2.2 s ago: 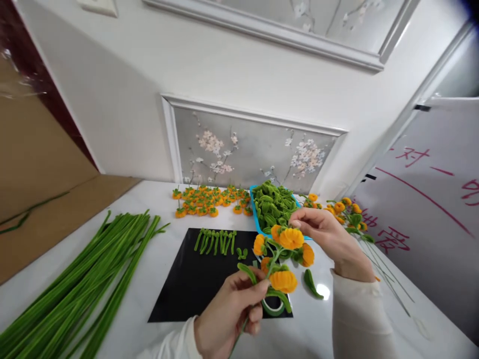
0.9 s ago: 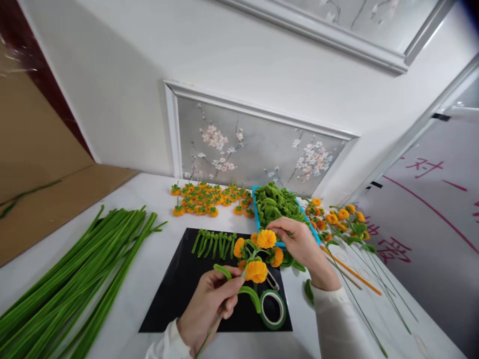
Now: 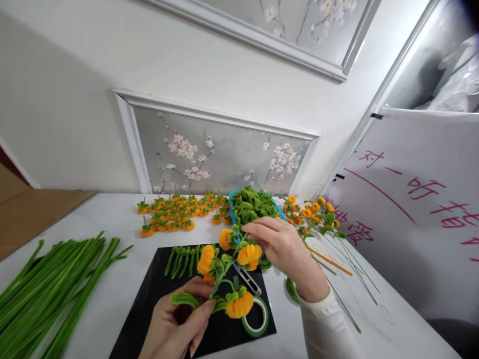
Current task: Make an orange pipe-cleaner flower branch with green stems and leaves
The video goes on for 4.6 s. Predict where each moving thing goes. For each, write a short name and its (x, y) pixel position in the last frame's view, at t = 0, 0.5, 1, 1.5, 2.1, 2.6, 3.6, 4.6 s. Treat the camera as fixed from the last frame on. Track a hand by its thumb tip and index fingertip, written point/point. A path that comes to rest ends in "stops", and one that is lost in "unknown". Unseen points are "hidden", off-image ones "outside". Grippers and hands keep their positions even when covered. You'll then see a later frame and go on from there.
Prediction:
orange pipe-cleaner flower branch: (225, 271) (221, 267) (218, 262) (218, 263) (212, 262) (211, 259) (214, 266) (188, 253)
left hand: (218, 299)/(215, 301) (206, 299)/(204, 293) (206, 291)/(200, 292) (209, 294)/(205, 297) (191, 290)/(190, 284) (191, 287)/(191, 284) (203, 300)/(201, 296) (183, 275)/(180, 275)
right hand: (255, 234)/(240, 232) (250, 236)/(241, 236) (246, 234)/(239, 235) (245, 233)/(239, 234) (241, 238)/(238, 240) (242, 238)/(234, 239) (245, 236)/(239, 241) (209, 275)/(206, 246)

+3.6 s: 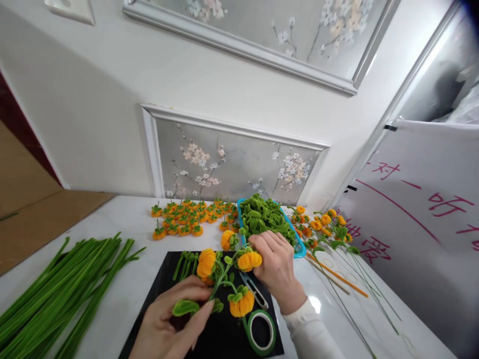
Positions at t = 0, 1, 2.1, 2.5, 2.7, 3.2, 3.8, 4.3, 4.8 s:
orange pipe-cleaner flower branch: (225, 271) (201, 257) (238, 255) (216, 259) (215, 262) (217, 267) (213, 268) (214, 268) (209, 256)
left hand: (213, 306)/(211, 301) (195, 278)/(192, 278) (198, 290)/(208, 292) (208, 287)/(204, 300) (208, 284)/(194, 311) (213, 293)/(201, 327) (207, 299)/(200, 320) (203, 296)/(199, 323) (202, 297)/(197, 313)
right hand: (255, 244)/(249, 249) (220, 280)/(218, 251) (264, 249)/(250, 240) (243, 255)/(229, 243) (243, 259)/(229, 250) (241, 262)/(233, 262) (243, 261)/(233, 258) (242, 254)/(234, 255) (249, 256)/(240, 255)

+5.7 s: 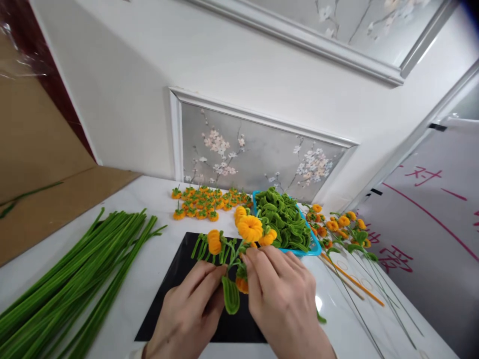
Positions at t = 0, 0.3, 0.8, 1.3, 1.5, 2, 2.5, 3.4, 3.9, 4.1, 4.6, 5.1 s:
orange pipe-cleaner flower branch: (237, 254) (235, 256) (234, 255) (226, 238) (220, 241) (229, 245) (234, 245) (231, 255) (254, 236) (279, 217) (249, 191) (255, 194)
left hand: (217, 282)/(231, 273) (219, 282)/(232, 274) (219, 284)/(233, 277) (216, 264)/(211, 281) (210, 269)/(209, 270) (218, 276)/(222, 264) (210, 239)/(223, 231) (221, 246)/(230, 250) (205, 232)/(214, 232) (235, 254)/(236, 275) (248, 243)/(250, 253) (251, 249)/(254, 259)
right hand: (252, 257)/(245, 261) (251, 258)/(244, 257) (244, 260)/(240, 255) (299, 240)/(289, 231) (271, 256)/(262, 263) (221, 266)/(215, 274) (229, 266)/(235, 281) (223, 274)/(229, 287) (245, 256)/(248, 265) (270, 237)/(270, 240) (286, 215)/(271, 215) (270, 226)/(263, 217)

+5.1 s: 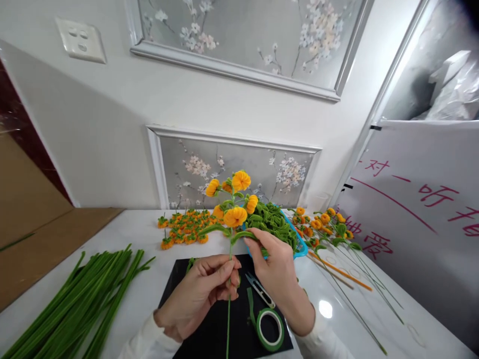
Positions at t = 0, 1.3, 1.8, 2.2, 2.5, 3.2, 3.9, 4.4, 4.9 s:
orange pipe-cleaner flower branch: (234, 212) (213, 204) (219, 203) (226, 204) (233, 206) (250, 210) (254, 217) stops
left hand: (236, 263)/(240, 272) (230, 252)/(232, 260) (232, 258)/(234, 268) (237, 258)/(236, 270) (239, 265)/(238, 282) (241, 265)/(236, 284) (236, 266)/(235, 275) (237, 265)/(236, 274) (236, 266)/(237, 265)
right hand: (250, 239)/(244, 231) (245, 244)/(237, 241) (263, 232)/(255, 230) (280, 224)/(273, 213) (282, 203)/(283, 183) (277, 195)/(277, 173) (280, 192)/(283, 173) (281, 195)/(278, 178) (280, 193)/(274, 183)

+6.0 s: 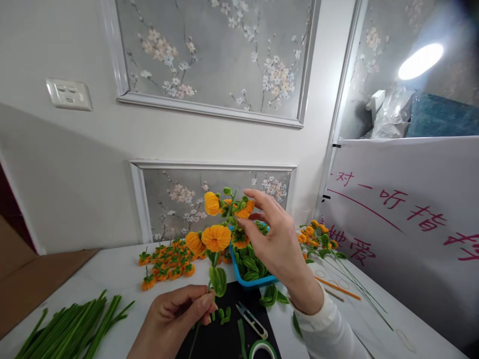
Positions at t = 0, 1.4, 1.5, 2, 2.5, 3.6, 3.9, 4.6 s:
orange pipe-cleaner flower branch: (222, 232) (182, 224) (183, 224) (180, 222) (172, 227) (197, 239) (200, 240) (208, 243)
left hand: (217, 291)/(215, 314) (193, 279)/(195, 301) (193, 279)/(195, 300) (191, 275)/(196, 289) (186, 274)/(191, 283) (209, 291)/(213, 313) (210, 290)/(214, 309) (214, 294)/(221, 316)
right hand: (247, 219)/(244, 193) (245, 252)/(240, 232) (245, 252)/(240, 234) (227, 275)/(220, 264) outside (212, 245)/(215, 226) (213, 243)/(215, 228) (215, 242)/(218, 245)

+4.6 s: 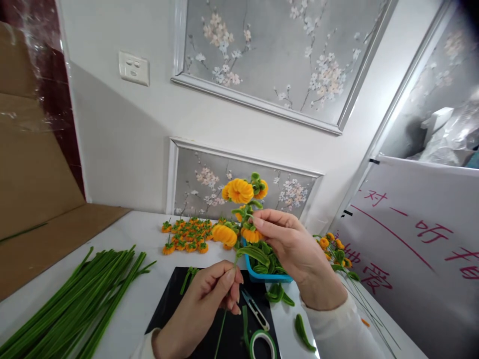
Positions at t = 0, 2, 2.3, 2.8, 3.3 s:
orange pipe-cleaner flower branch: (242, 221) (208, 198) (210, 202) (217, 204) (229, 197)
left hand: (240, 268)/(242, 289) (214, 248)/(214, 263) (216, 251)/(220, 266) (224, 255)/(228, 271) (235, 255)/(242, 249)
right hand: (255, 221)/(254, 225) (194, 343)/outside (197, 335)/(196, 358) (196, 335)/outside (225, 303)/(221, 329)

